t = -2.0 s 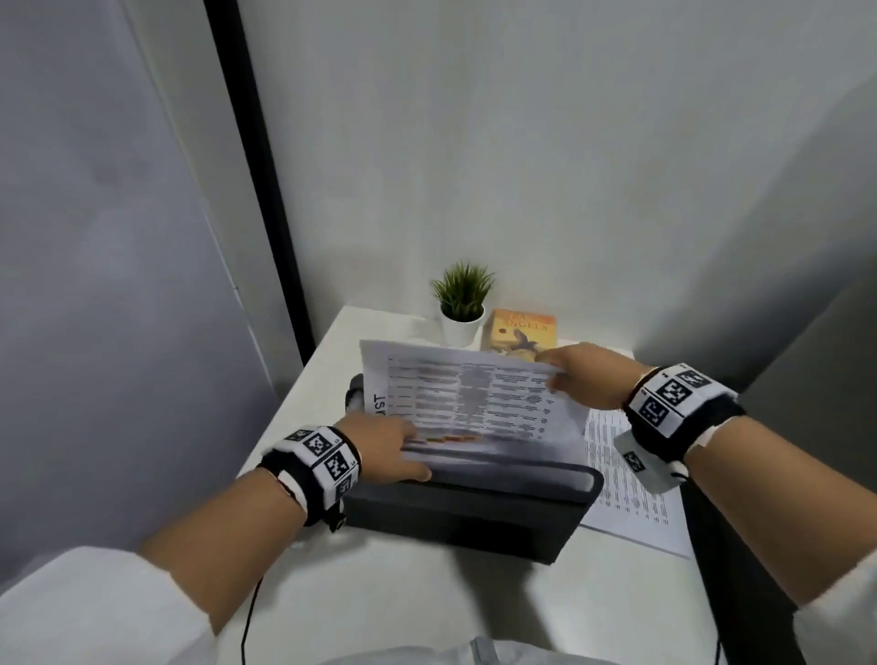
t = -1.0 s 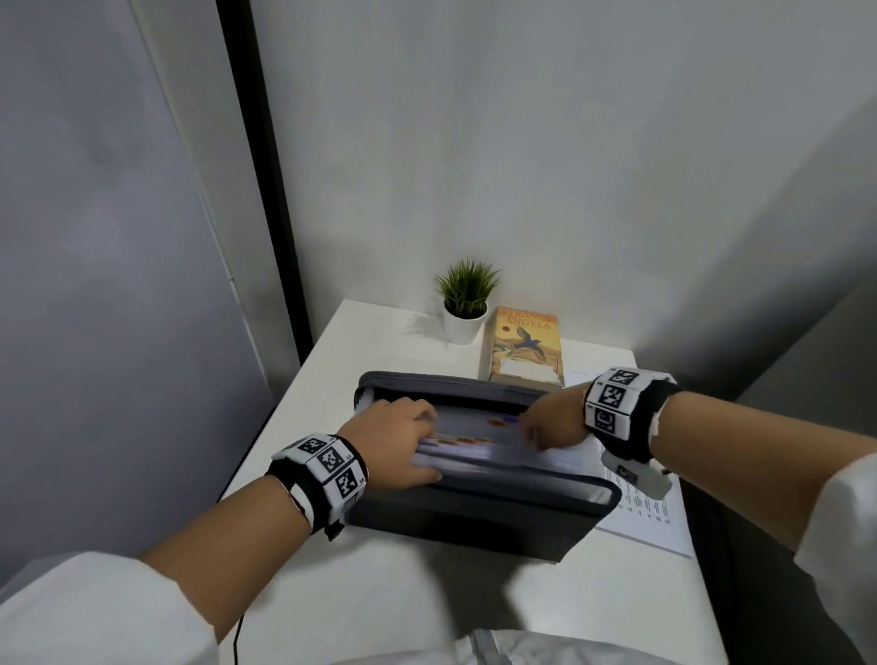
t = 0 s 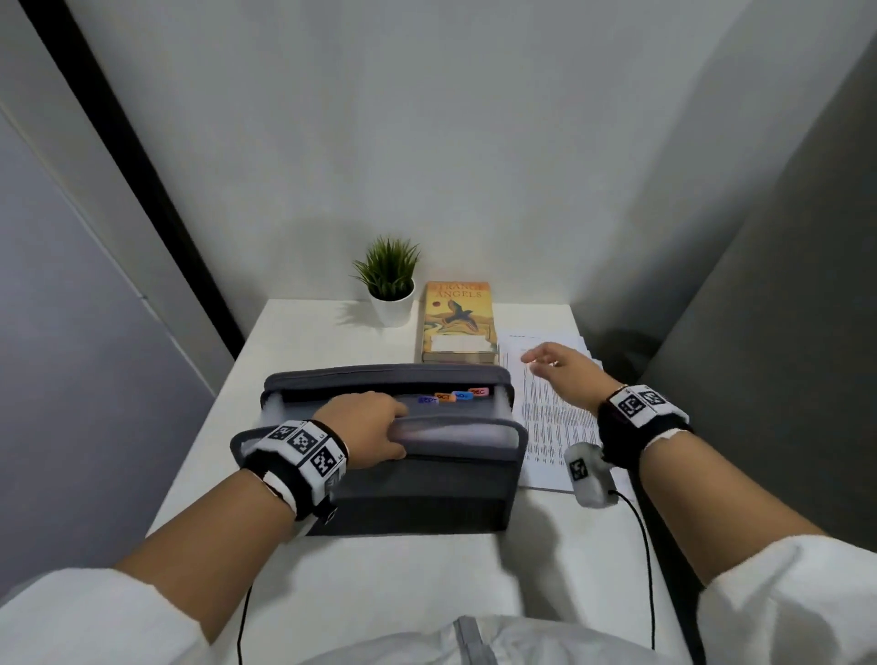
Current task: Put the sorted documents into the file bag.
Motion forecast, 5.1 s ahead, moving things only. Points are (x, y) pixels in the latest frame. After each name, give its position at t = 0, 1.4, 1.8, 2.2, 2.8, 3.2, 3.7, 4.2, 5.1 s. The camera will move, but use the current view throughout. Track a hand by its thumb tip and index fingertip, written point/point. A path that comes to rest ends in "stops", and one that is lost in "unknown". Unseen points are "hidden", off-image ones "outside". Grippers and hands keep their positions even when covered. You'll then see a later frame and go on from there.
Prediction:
gray accordion file bag: (391, 455) (391, 457) (390, 457) (391, 456) (391, 456) (390, 455) (392, 454) (389, 457) (404, 491)
September printed sheets: (555, 418) (555, 418) (563, 423) (560, 419) (555, 419) (555, 421) (554, 415) (565, 391) (384, 368)
left hand: (405, 449)/(397, 429) (406, 454)/(396, 436) (405, 459)/(392, 441) (406, 457)/(397, 437) (405, 457)/(394, 438) (406, 457)/(397, 438) (406, 457)/(393, 443) (408, 461)/(396, 447) (407, 476)/(397, 452)
right hand: (533, 363)/(524, 362) (589, 466)/(598, 464) (592, 476)/(613, 472) (588, 471)/(626, 470) (573, 459)/(576, 447) (583, 460)/(596, 450) (570, 449)/(597, 449) (597, 410)/(589, 408) (463, 336)/(451, 340)

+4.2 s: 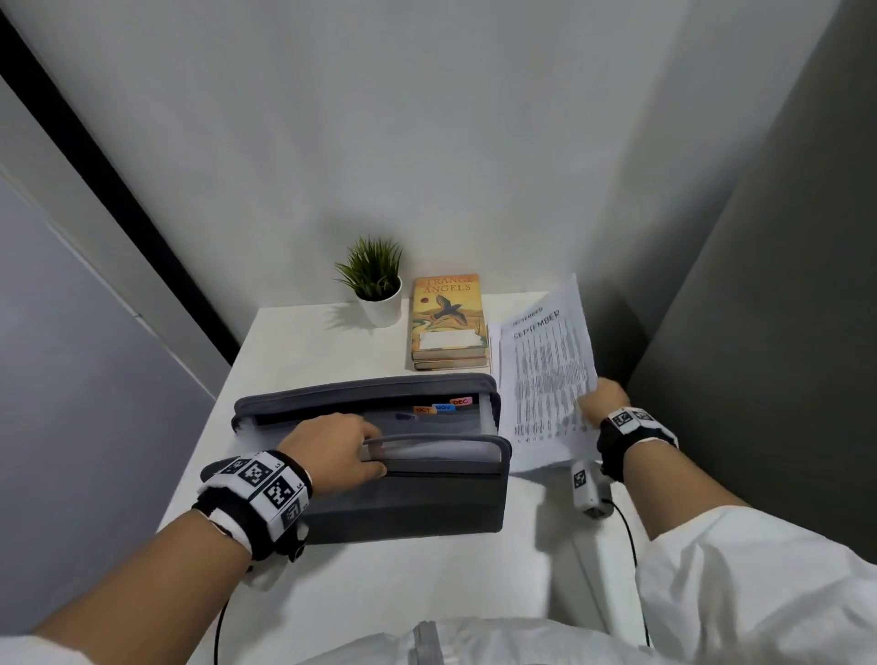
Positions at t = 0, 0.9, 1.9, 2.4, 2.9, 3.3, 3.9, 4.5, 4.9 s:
gray accordion file bag: (370, 463) (384, 498) (367, 498) (369, 493) (367, 490) (367, 490) (367, 479) (371, 474) (371, 461)
September printed sheets: (548, 384) (370, 364) (362, 396) (354, 432) hidden hidden hidden hidden hidden
left hand: (388, 466)/(377, 452) (385, 483)/(378, 457) (322, 482)/(306, 447) (317, 491)/(305, 454) (314, 494)/(299, 461) (316, 494)/(309, 456) (322, 470)/(318, 435) (385, 481)/(385, 445) (390, 446)/(393, 429)
right hand: (588, 399)/(582, 398) (431, 336)/(419, 342) (406, 349)/(399, 358) (359, 421)/(365, 418) (353, 427)/(361, 425) (349, 441)/(381, 438) (452, 411)/(436, 401) (444, 408)/(439, 423) (601, 443)/(612, 449)

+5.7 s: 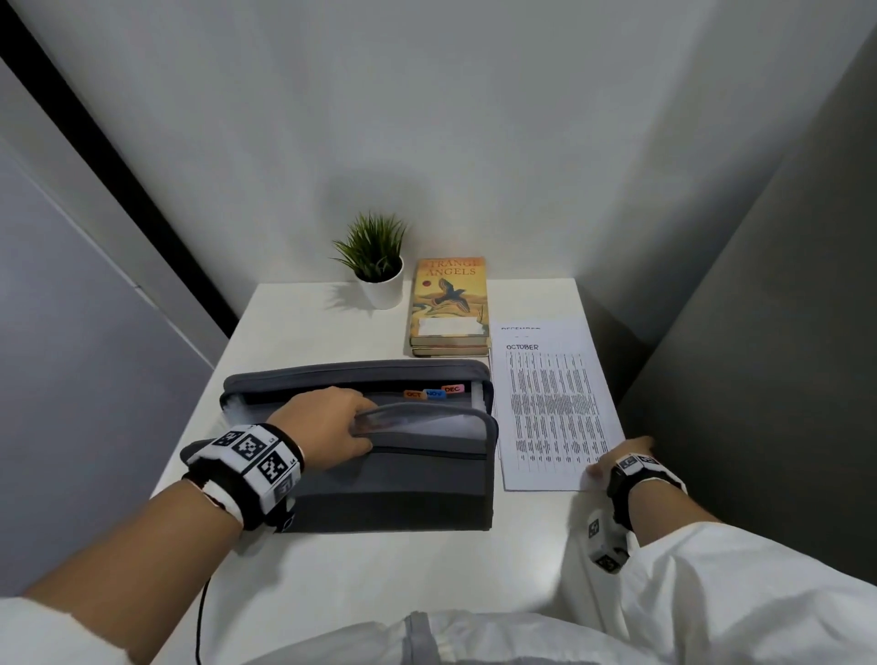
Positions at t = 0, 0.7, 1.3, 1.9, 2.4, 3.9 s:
gray accordion file bag: (356, 452) (353, 457) (349, 475) (355, 493) (354, 492) (347, 479)
October printed sheets: (554, 406) (559, 401) (425, 224) (288, 400) (259, 446) hidden
left hand: (375, 440)/(378, 423) (372, 447)/(364, 439) (375, 481)/(349, 472) (323, 487)/(318, 449) (304, 490)/(291, 452) (308, 482)/(305, 441)
right hand: (591, 470)/(624, 453) (582, 436)/(589, 437) (510, 308)/(509, 290) (446, 338)/(396, 335) (402, 378)/(378, 374) (431, 411)/(428, 422)

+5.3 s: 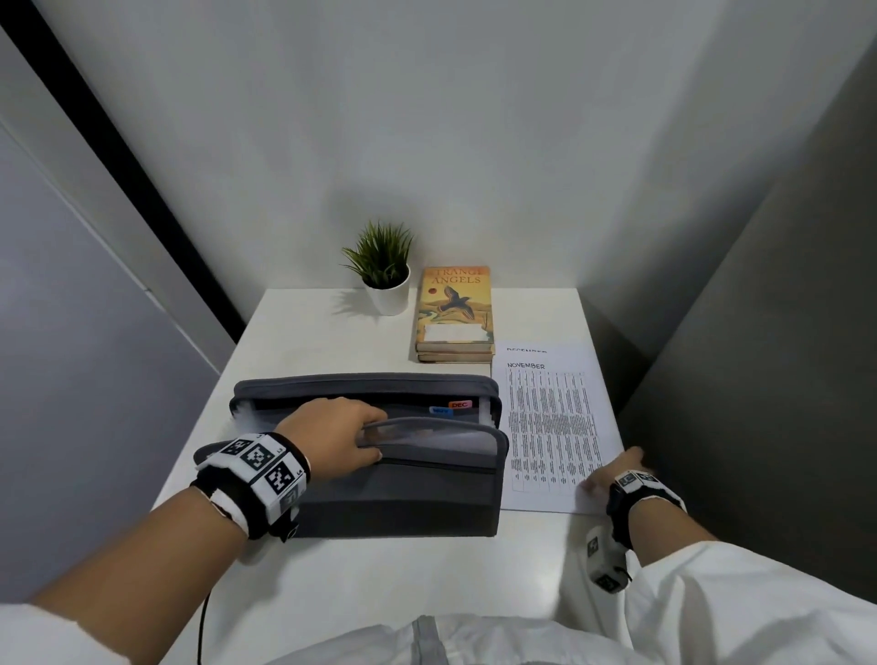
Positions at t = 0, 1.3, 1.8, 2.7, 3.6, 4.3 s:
gray accordion file bag: (364, 461) (368, 464) (369, 481) (363, 494) (351, 495) (362, 477)
November printed sheets: (552, 428) (542, 323) (287, 341) (243, 452) hidden hidden
left hand: (384, 451)/(375, 438) (391, 460)/(372, 447) (387, 478)/(373, 459) (324, 496)/(306, 468) (316, 492)/(316, 451) (363, 470)/(374, 439)
right hand: (585, 487)/(636, 461) (584, 346)/(579, 346) (434, 321)/(428, 324) (384, 381)/(374, 384) (405, 432)/(425, 436) (488, 364)/(474, 375)

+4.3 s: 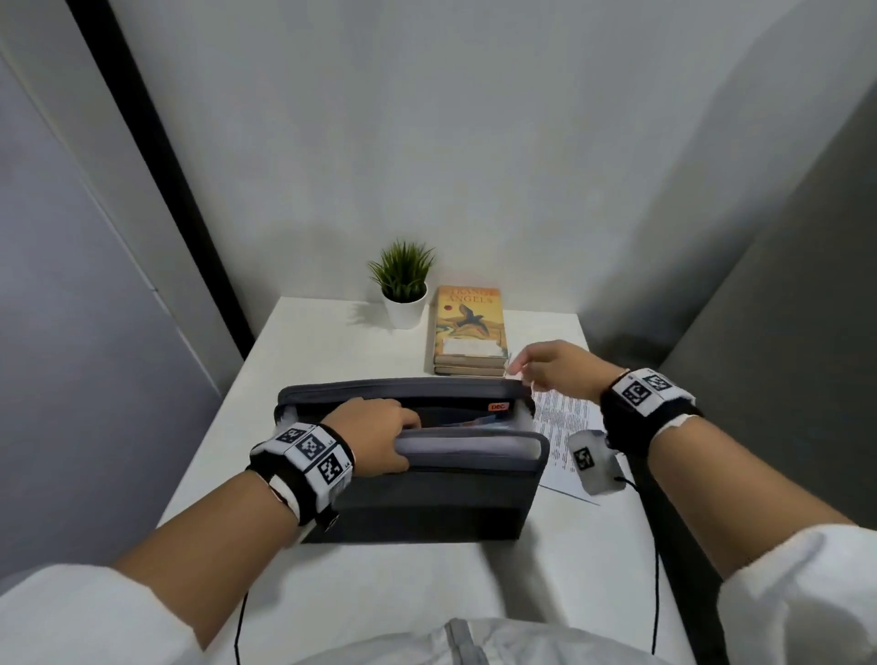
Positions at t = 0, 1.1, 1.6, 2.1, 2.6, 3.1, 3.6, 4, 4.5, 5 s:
gray accordion file bag: (408, 468) (413, 457) (413, 459) (424, 479) (415, 483) (406, 483) (406, 482) (395, 484) (432, 445) (460, 430)
December printed sheet: (562, 428) (555, 432) (556, 233) (413, 357) (415, 395) (395, 420) hidden hidden hidden hidden
left hand: (411, 460)/(418, 433) (410, 445)/(406, 433) (410, 457)/(405, 447) (415, 470)/(411, 451) (377, 465)/(340, 451) (371, 474)/(352, 444) (366, 485)/(351, 435) (371, 452)/(341, 411) (288, 485)/(310, 479) (315, 427)/(333, 411)
right hand: (525, 368)/(513, 377) (574, 461)/(585, 456) (579, 304)/(581, 291) (502, 343)/(492, 353) (483, 352)/(459, 356) (417, 398)/(419, 395) (404, 429)/(408, 423) (373, 442)/(405, 419) (471, 383)/(472, 390) (501, 368)/(502, 376)

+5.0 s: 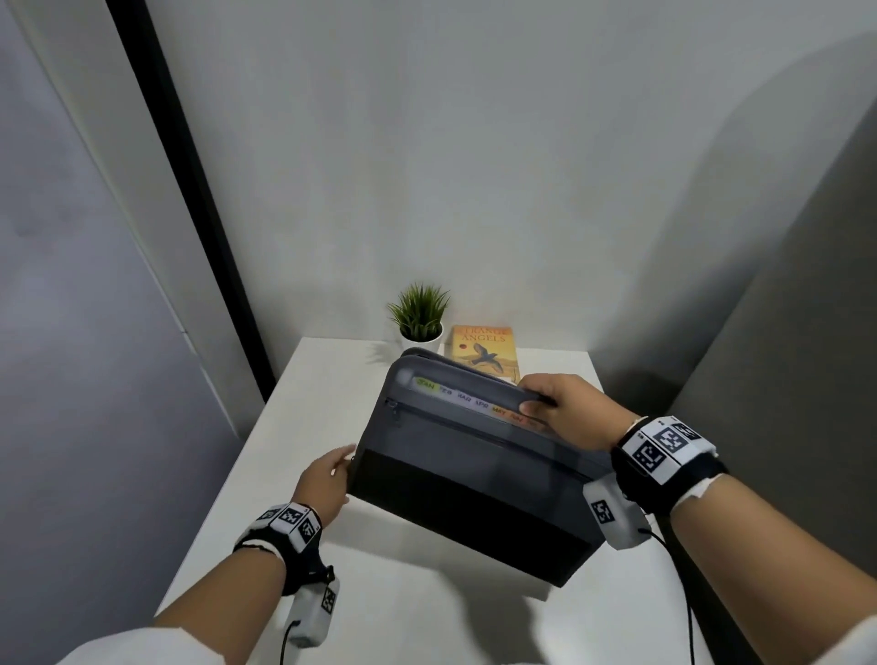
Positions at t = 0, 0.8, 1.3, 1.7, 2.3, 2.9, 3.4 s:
gray accordion file bag: (482, 466) (486, 482) (483, 487) (498, 443) (486, 349) (470, 463) (467, 503)
left hand: (340, 464)/(357, 448) (397, 380)/(402, 384) (421, 404)/(427, 407) (429, 434)/(419, 415) (391, 336)/(389, 327) (387, 430)/(377, 430) (386, 478)/(372, 475)
right hand: (522, 405)/(523, 412) (502, 418)/(486, 413) (428, 428)/(425, 431) (485, 353)/(476, 362) (634, 351)/(623, 353) (560, 451)/(553, 470) (552, 490)/(563, 495)

